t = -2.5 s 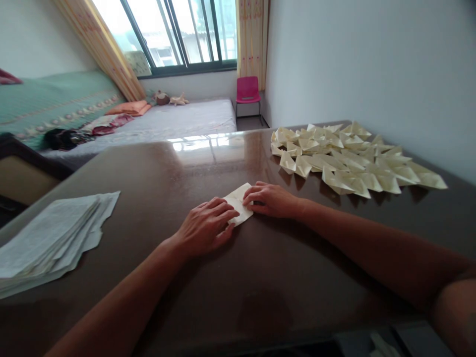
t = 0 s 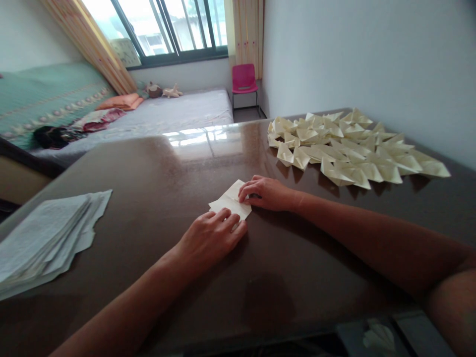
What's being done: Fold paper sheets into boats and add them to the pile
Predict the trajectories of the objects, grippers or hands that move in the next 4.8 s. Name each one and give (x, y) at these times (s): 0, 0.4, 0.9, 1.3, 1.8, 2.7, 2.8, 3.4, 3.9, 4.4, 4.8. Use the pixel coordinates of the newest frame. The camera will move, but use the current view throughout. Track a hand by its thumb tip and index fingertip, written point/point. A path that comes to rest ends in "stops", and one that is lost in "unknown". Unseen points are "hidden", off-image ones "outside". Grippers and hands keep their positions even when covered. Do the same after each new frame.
cream paper sheet: (231, 202) (236, 202) (236, 197) (236, 197) (236, 197) (232, 199) (232, 199) (236, 198) (233, 201) (229, 205) (223, 219)
left hand: (237, 231)/(240, 229) (237, 221)/(242, 217) (239, 206)/(236, 202) (238, 207)/(236, 183) (231, 200)/(235, 191) (241, 224)/(242, 216) (236, 222)/(235, 213) (230, 209)/(227, 211) (229, 210)/(227, 190) (225, 204)/(230, 188) (222, 209)/(232, 201)
right hand: (247, 202)/(242, 204) (246, 203)/(242, 204) (248, 204)/(242, 204) (250, 207)/(242, 204) (250, 211)/(245, 211) (247, 210)/(250, 211) (247, 210)/(252, 212) (243, 196)/(237, 175) (242, 200)/(233, 185) (243, 218)/(234, 210) (239, 206)/(236, 202)

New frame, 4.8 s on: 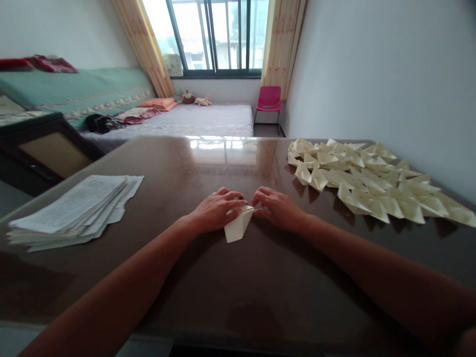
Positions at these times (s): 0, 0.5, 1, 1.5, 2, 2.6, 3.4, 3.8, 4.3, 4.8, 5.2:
cream paper sheet: (238, 221) (243, 217) (243, 217) (241, 217) (241, 212) (244, 213) stops
left hand: (239, 212)/(248, 207) (241, 219)/(243, 205) (235, 229)/(242, 218) (233, 228)/(240, 219) unknown
right hand: (255, 212)/(252, 208) (251, 240)/(244, 216) (251, 227)/(249, 218) (249, 231)/(247, 217) (245, 232)/(246, 212) (255, 218)/(251, 219) (256, 206)/(253, 205) (256, 206)/(252, 206) (257, 216)/(253, 212) (268, 223)/(268, 225) (257, 209)/(261, 204)

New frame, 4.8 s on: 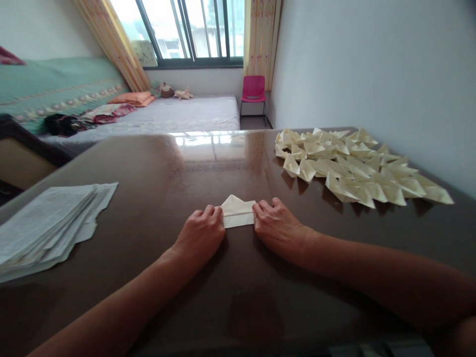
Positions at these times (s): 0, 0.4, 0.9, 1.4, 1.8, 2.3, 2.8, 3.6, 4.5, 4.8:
cream paper sheet: (237, 212) (236, 212) (238, 212) (231, 198) (244, 195) (234, 211) (237, 207) (236, 205) (240, 203) (241, 201)
left hand: (216, 224)/(218, 222) (213, 220)/(215, 223) (215, 220)/(217, 223) (239, 214)/(243, 203) (235, 207)/(234, 209) (228, 210)/(231, 202) (224, 223)/(228, 223) (222, 208)/(225, 204) (230, 220)/(244, 209) (229, 221)/(240, 210)
right hand: (259, 222)/(259, 224) (247, 208)/(251, 203) (244, 212)/(250, 206) (244, 203)/(243, 197) (244, 211)/(236, 198) (242, 227)/(234, 211) (247, 222)/(237, 206) (251, 197)/(251, 198) (250, 201)/(246, 199) (255, 211)/(248, 205)

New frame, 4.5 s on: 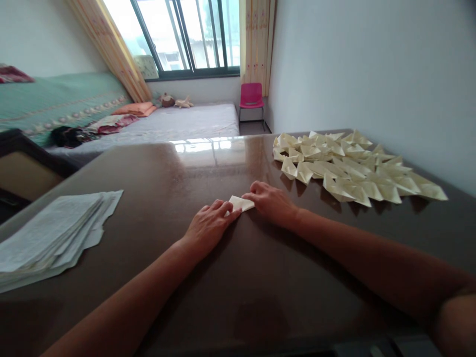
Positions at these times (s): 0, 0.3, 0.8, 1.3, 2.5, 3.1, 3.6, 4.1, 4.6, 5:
cream paper sheet: (240, 205) (241, 204) (243, 204) (250, 206) (246, 204) (247, 205) (246, 206) (246, 204) (242, 193) (247, 199)
left hand: (231, 222)/(244, 211) (230, 223)/(240, 212) (228, 220)/(236, 215) (246, 206)/(247, 203) (243, 209)/(246, 209) (242, 206)/(246, 195) (243, 206)/(246, 194) (243, 207)/(244, 197) (245, 207)/(250, 201) (258, 223)/(254, 207)
right hand: (250, 203)/(246, 201) (255, 212)/(249, 207) (260, 197)/(257, 199) (257, 207)/(255, 204) (259, 212)/(253, 210) (254, 203)/(253, 200) (256, 204)/(254, 204) (251, 205)/(252, 204) (257, 197)/(256, 198) (254, 208)/(247, 192)

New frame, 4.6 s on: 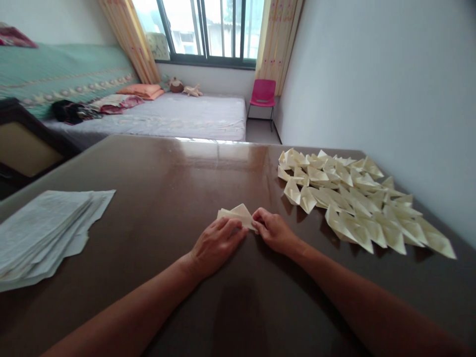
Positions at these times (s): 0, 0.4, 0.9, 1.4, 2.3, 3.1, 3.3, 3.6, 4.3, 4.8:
cream paper sheet: (239, 217) (244, 225) (246, 227) (248, 227) (249, 228) (249, 227) (250, 227) (251, 226) (249, 241) (253, 245)
left hand: (241, 236)/(247, 229) (252, 257)/(250, 236) (238, 247)/(241, 246) (239, 237)/(251, 228) (237, 237)/(250, 222) (242, 241)/(252, 226) (250, 247)/(251, 226) (249, 240)/(250, 228) (237, 231)/(236, 221) (235, 231)/(237, 224)
right hand: (254, 223)/(253, 223) (251, 236)/(245, 215) (253, 230)/(243, 223) (260, 213)/(254, 211) (260, 217)/(249, 217) (263, 216)/(252, 216) (260, 220)/(254, 220) (256, 219)/(253, 218) (251, 234)/(241, 226) (245, 237)/(242, 224)

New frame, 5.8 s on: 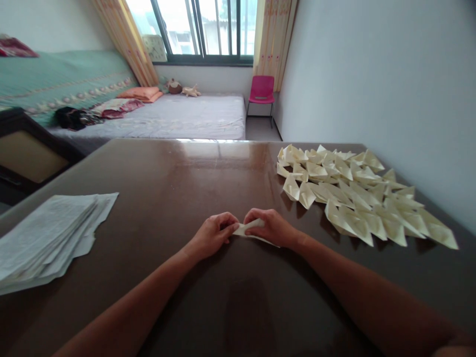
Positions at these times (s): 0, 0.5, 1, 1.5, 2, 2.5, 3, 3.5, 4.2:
cream paper sheet: (251, 231) (252, 230) (255, 235) (249, 230) (251, 230) (250, 225) (251, 226) (245, 220) (244, 223)
left hand: (240, 226)/(239, 229) (240, 225)/(241, 228) (242, 227)/(238, 234) (238, 220)/(229, 230) (245, 230)/(244, 219) (243, 225)/(242, 219) (244, 227)/(243, 220) (243, 225)/(244, 215) (235, 222)/(246, 207)
right hand: (247, 232)/(247, 226) (246, 229)/(243, 226) (245, 226)/(244, 228) (242, 242)/(237, 219) (245, 238)/(237, 216) (248, 231)/(243, 219) (248, 231)/(243, 220) (251, 224)/(244, 216) (250, 222)/(243, 207)

